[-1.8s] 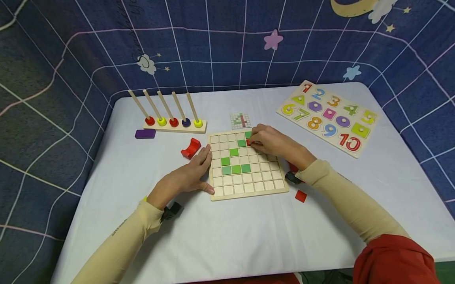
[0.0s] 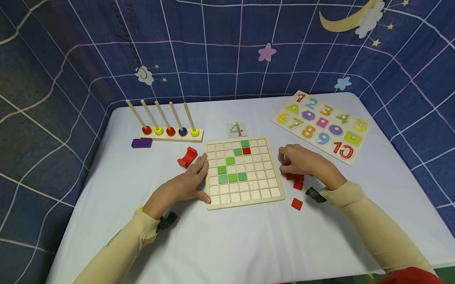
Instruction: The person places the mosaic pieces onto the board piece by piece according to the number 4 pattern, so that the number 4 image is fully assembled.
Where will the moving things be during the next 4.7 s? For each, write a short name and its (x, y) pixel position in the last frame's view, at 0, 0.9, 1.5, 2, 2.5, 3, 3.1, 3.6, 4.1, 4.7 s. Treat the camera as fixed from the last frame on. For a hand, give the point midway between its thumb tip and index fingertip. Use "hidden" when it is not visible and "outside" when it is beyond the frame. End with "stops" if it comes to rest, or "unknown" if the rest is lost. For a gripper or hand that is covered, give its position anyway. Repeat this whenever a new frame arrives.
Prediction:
red square mosaic tile: hidden (286, 164) (274, 161) (254, 157) (248, 157) stops
right hand: (275, 165) (279, 169) (268, 165) (247, 162) (242, 160) (242, 160) (242, 159) (248, 159) (268, 166) (284, 179)

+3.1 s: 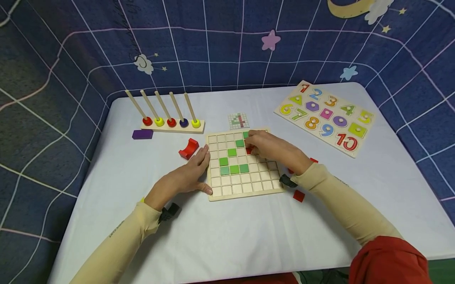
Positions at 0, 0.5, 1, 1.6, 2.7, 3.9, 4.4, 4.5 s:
red square mosaic tile: (292, 169) (292, 169) (292, 169) (293, 167) (273, 161) (251, 158) stops
right hand: (244, 152) (250, 152) (270, 159) (286, 172) (267, 168) (247, 162) stops

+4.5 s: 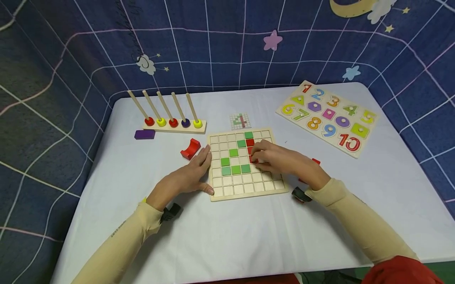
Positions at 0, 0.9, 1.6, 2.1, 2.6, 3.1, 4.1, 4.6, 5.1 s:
red square mosaic tile: (303, 171) (303, 171) (304, 168) (293, 164) (269, 165) (255, 168) stops
right hand: (251, 164) (291, 166) (297, 172) (287, 169) (263, 171) (250, 171) (250, 171) (264, 167) (289, 178)

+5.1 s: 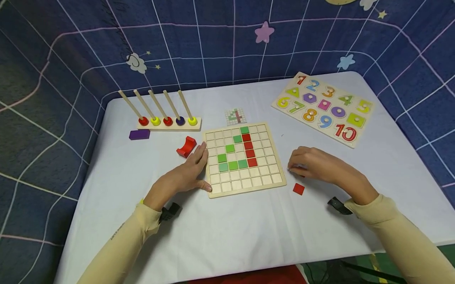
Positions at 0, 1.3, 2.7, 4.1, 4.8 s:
red square mosaic tile: hidden (295, 172) (254, 172) stops
right hand: (286, 172) (289, 177) (250, 177) (274, 182) (293, 194)

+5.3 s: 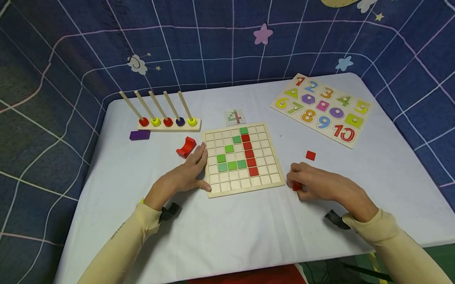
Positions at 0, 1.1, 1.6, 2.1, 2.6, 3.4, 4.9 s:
red square mosaic tile: (297, 186) (258, 181) stops
right hand: (292, 192) (254, 184) (250, 185) (250, 186) (251, 186) (278, 176) (302, 161)

